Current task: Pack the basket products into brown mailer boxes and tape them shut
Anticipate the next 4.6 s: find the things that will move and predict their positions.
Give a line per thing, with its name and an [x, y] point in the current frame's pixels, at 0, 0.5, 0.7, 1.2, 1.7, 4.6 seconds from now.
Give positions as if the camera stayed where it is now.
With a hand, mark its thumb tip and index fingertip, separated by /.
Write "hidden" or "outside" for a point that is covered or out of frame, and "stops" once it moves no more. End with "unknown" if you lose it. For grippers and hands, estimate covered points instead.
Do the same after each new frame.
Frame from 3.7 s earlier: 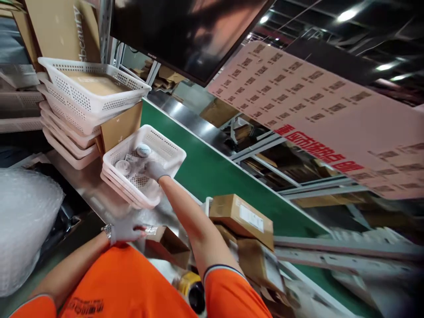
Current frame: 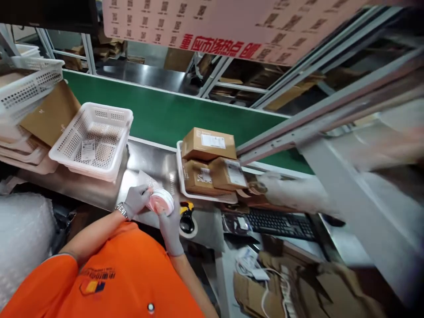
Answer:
round white product tins: [161, 202] [160, 200] [158, 197] [163, 197] [156, 193] hidden
clear bubble wrap pouch: [147, 185] [153, 188] [154, 187] [163, 195] [156, 192] hidden
left hand: [150, 188]/[148, 197] [160, 193]/[157, 200] [160, 185]/[156, 194] [158, 190]/[154, 197] [151, 189]/[149, 195] [145, 189]/[144, 187]
right hand: [156, 201]/[165, 195] [152, 205]/[168, 184] [159, 202]/[163, 190] [172, 186]/[171, 192] [168, 186]/[164, 190] [173, 212]/[190, 211]

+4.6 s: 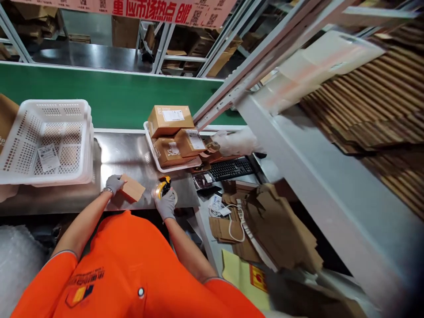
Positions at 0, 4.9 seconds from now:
white shipping label: [48, 158] [104, 170]
left hand: [125, 181]/[124, 178] [97, 184]/[112, 186]
right hand: [155, 193]/[168, 186] [101, 181]/[111, 158]

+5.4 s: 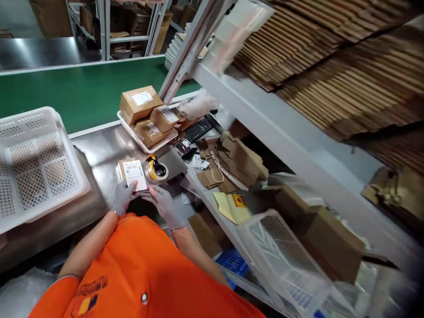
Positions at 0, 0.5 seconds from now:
white shipping label: [133, 177] [153, 178]
right hand: [148, 186]/[144, 187] [172, 194]/[164, 194]

